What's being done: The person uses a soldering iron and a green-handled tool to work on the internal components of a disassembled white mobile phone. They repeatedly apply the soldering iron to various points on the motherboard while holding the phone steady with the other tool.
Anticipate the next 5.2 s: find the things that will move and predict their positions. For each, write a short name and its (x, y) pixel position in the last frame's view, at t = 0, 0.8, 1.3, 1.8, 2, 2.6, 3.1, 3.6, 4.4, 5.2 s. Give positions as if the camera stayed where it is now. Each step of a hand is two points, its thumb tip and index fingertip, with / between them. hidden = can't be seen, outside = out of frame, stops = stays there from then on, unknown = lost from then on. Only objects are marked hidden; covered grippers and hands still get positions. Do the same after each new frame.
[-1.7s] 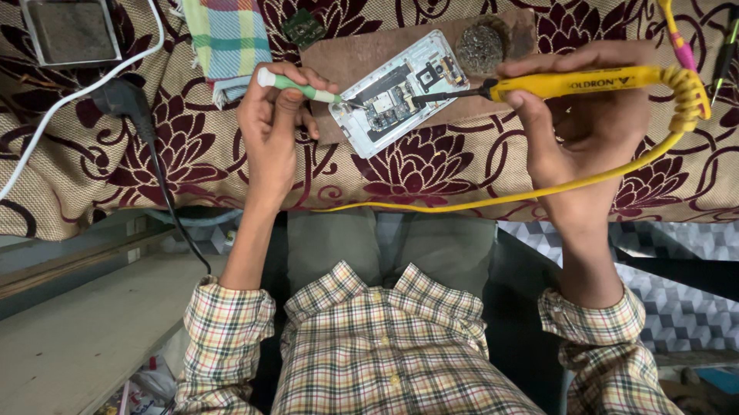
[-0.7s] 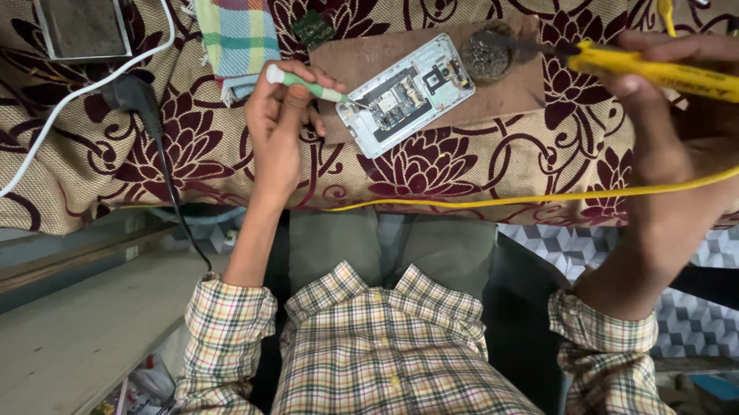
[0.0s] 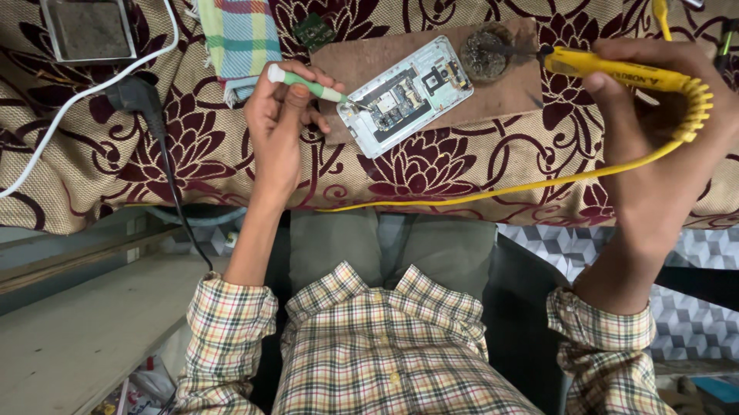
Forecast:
yellow soldering iron: (593, 67) (508, 116) (486, 131) (480, 127) (480, 128) (482, 127) (482, 128) (488, 126) (486, 127) (480, 127)
green-handled screwdriver: (312, 86) (314, 88) (315, 90) (319, 90) (318, 91) (317, 93) (301, 96) (380, 125) (375, 124) (375, 118)
left hand: (300, 80)/(312, 76) (304, 82)/(313, 74) (309, 85)/(318, 82) (312, 85)/(321, 83) (310, 85)/(319, 82) (310, 86)/(319, 84) (299, 96)/(308, 86) (370, 128)/(371, 98) (364, 124)/(361, 114) (370, 119)/(366, 109)
right hand: (600, 80)/(613, 65) (510, 123)/(515, 103) (484, 135)/(493, 120) (476, 136)/(490, 122) (476, 132)/(487, 120) (476, 134)/(488, 116) (477, 135)/(490, 117) (482, 129)/(496, 113) (481, 130)/(496, 117) (477, 130)/(490, 122)

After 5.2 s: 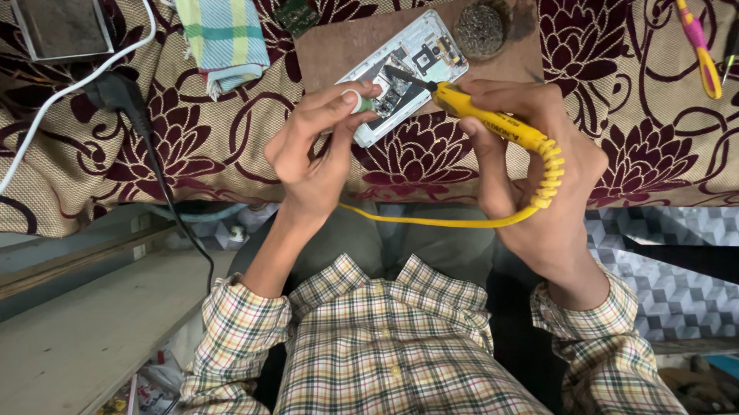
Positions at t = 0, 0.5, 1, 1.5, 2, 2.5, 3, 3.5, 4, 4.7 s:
yellow soldering iron: (476, 112) (477, 114) (486, 101) (575, 57) (616, 45) (617, 44) (521, 67) (536, 65) (541, 71) (544, 79)
green-handled screwdriver: (364, 104) (362, 102) (384, 115) (375, 115) (358, 113) (358, 111) (357, 112) (358, 108) (366, 109) (355, 105)
left hand: (359, 106)/(354, 95) (354, 101)/(350, 89) (367, 126)/(387, 116) (363, 119)/(375, 114) (341, 109)/(346, 110) (339, 108)/(349, 101) (344, 111)/(351, 106) (342, 105)/(350, 102) (355, 111)/(356, 101) (343, 106)/(346, 100)
right hand: (472, 115)/(486, 105) (473, 116)/(489, 109) (480, 103)/(491, 86) (577, 79)/(586, 58) (612, 56)/(635, 48) (614, 49)/(626, 29) (527, 64)/(542, 54) (543, 65)/(564, 50) (543, 66)/(562, 61) (547, 73)/(563, 75)

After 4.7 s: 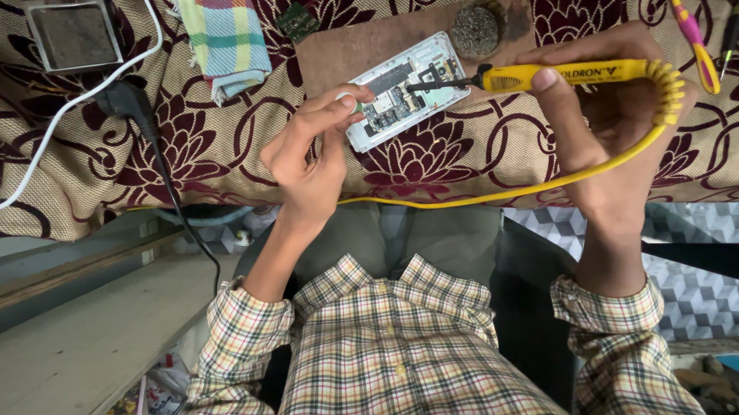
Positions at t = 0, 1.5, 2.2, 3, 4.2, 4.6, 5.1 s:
yellow soldering iron: (540, 76) (542, 69) (541, 70) (540, 75) (535, 63) stops
green-handled screwdriver: (357, 107) (355, 110) (356, 108) (366, 115) (367, 103) (364, 121) (352, 105)
left hand: (345, 108)/(348, 102) (343, 109)/(348, 103) (344, 107)/(347, 99) (354, 113)/(357, 109) (339, 137)/(362, 97) (353, 140)/(357, 117) (338, 125)/(333, 96)
right hand: (542, 69)/(558, 71) (550, 70)/(561, 67) (548, 68)/(561, 67) (544, 68)/(558, 68) (536, 69)/(553, 49) stops

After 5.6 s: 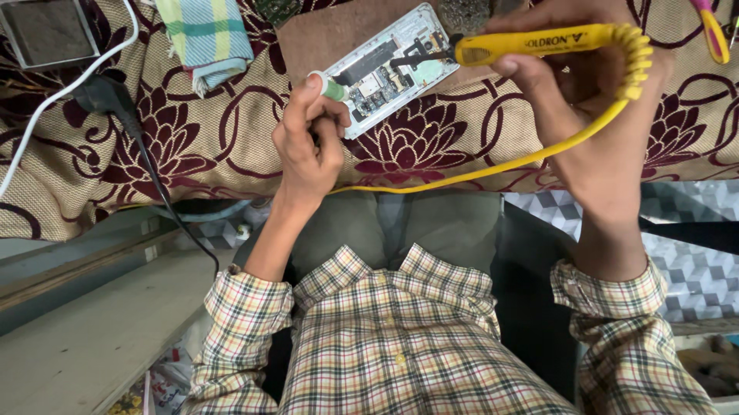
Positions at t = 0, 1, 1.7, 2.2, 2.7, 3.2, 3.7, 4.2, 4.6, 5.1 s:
yellow soldering iron: (514, 45) hidden (550, 40) (533, 51) (525, 60) (523, 57) (520, 61) (518, 61) (520, 55) (569, 12)
green-handled screwdriver: (333, 90) (348, 90) (348, 89) (347, 86) (346, 86) (345, 86) (342, 87) (341, 84) (338, 77) (340, 59)
left hand: (322, 110)/(310, 75) (325, 113)/(329, 78) (326, 111)/(329, 78) (326, 110)/(326, 75) (324, 108)/(326, 74) (324, 107)/(323, 74) (323, 108)/(320, 76) (321, 107)/(320, 73) (319, 100)/(316, 60) (315, 87)/(315, 40)
right hand: (518, 57)/(525, 35) (624, 23)/(636, 7) (561, 55)/(565, 45) (543, 67)/(550, 59) (538, 78)/(540, 61) (517, 64)/(535, 51) (516, 69)/(538, 52) (514, 72)/(535, 53) (523, 72)/(545, 38) (562, 20)/outside

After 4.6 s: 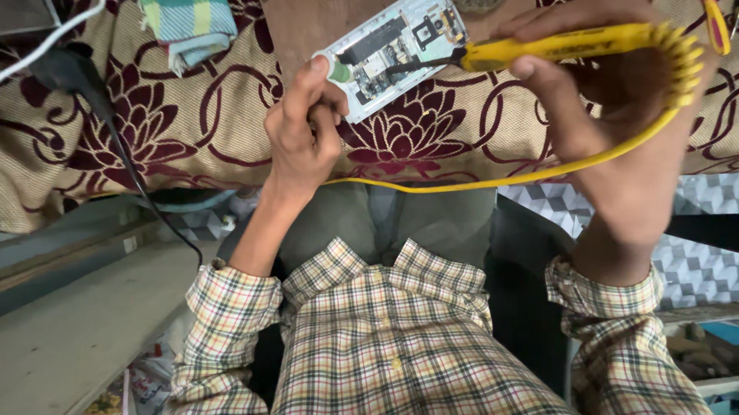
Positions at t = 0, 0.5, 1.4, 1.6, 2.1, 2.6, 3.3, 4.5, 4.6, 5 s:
yellow soldering iron: (529, 50) (584, 5) (582, 44) (589, 23) (602, 27) (601, 34) outside outside outside outside
green-handled screwdriver: (338, 71) (340, 53) (357, 77) (358, 67) (360, 61) (358, 71) (376, 64) stops
left hand: (318, 95)/(316, 54) (314, 82)/(316, 32) (336, 108)/(334, 59) (334, 98)/(337, 52) (334, 91)/(338, 40) (332, 100)/(335, 52) (338, 102)/(353, 60) stops
right hand: (532, 67)/(556, 32) (576, 13)/outside (582, 63)/(574, 38) (596, 46)/(585, 22) (603, 48)/(592, 17) (604, 55)/(615, 21) outside outside outside outside

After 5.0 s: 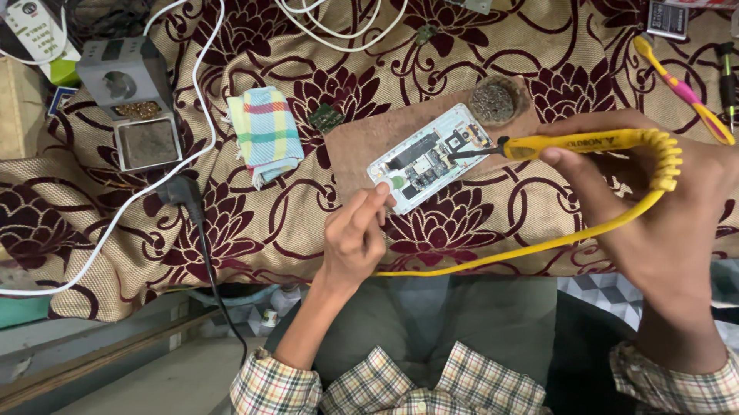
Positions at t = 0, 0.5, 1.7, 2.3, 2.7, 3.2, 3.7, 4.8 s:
yellow soldering iron: (553, 145) (546, 147) (567, 134) (589, 105) (584, 99) (569, 96) (590, 112) (595, 198)
green-handled screwdriver: (396, 183) (382, 182) hidden hidden hidden hidden hidden (400, 136)
left hand: (370, 209)/(383, 181) (368, 206)/(364, 176) (319, 288)/(297, 280) (333, 383)/(321, 375) outside/(334, 408) outside outside (393, 146)/(382, 117)
right hand: (552, 142)/(563, 123) (544, 153)/(557, 134) (569, 136)/(573, 120) (618, 148)/(593, 124) (592, 114)/(594, 107) (577, 113)/(581, 100) (587, 132)/(592, 116) (614, 203)/(624, 202)

